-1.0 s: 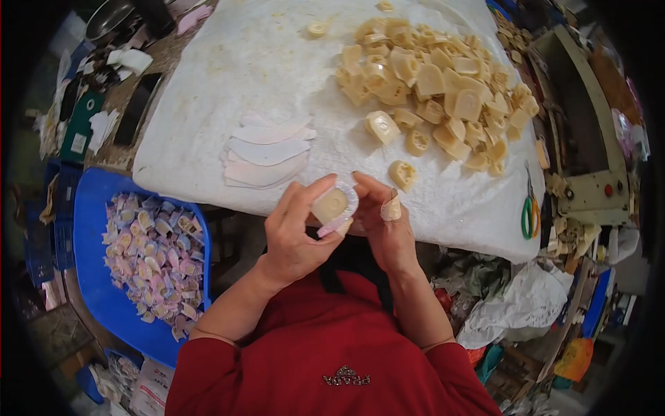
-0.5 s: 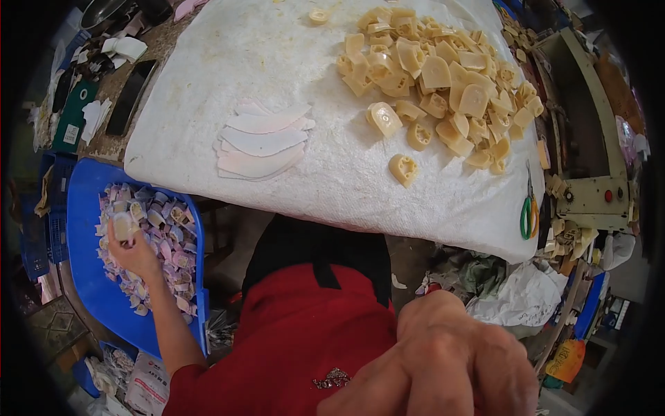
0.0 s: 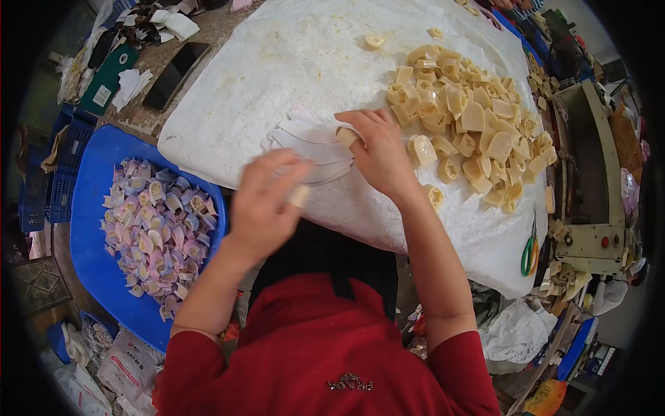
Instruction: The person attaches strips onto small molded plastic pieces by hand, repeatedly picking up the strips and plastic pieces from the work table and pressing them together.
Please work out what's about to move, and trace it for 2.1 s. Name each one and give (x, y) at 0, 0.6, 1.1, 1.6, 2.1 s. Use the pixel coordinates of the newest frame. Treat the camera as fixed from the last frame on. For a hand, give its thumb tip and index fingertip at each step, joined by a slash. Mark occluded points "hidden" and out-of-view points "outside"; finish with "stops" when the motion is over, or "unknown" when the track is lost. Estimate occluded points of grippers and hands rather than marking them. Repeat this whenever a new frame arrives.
pale curved strip: (312, 132) (353, 162) (371, 195) (375, 196) (389, 209)
beige molded plastic piece: (433, 196) (433, 197) (432, 197) (431, 199) (423, 239)
left hand: (297, 190)/(305, 165) (358, 211)/(358, 179) (374, 194)/(387, 181) (371, 194)/(388, 187) (397, 217)/(417, 207)
right hand: (348, 135)/(338, 120) (398, 190)/(392, 170) (440, 210)/(441, 194) (440, 215)/(439, 190) (427, 242)/(447, 235)

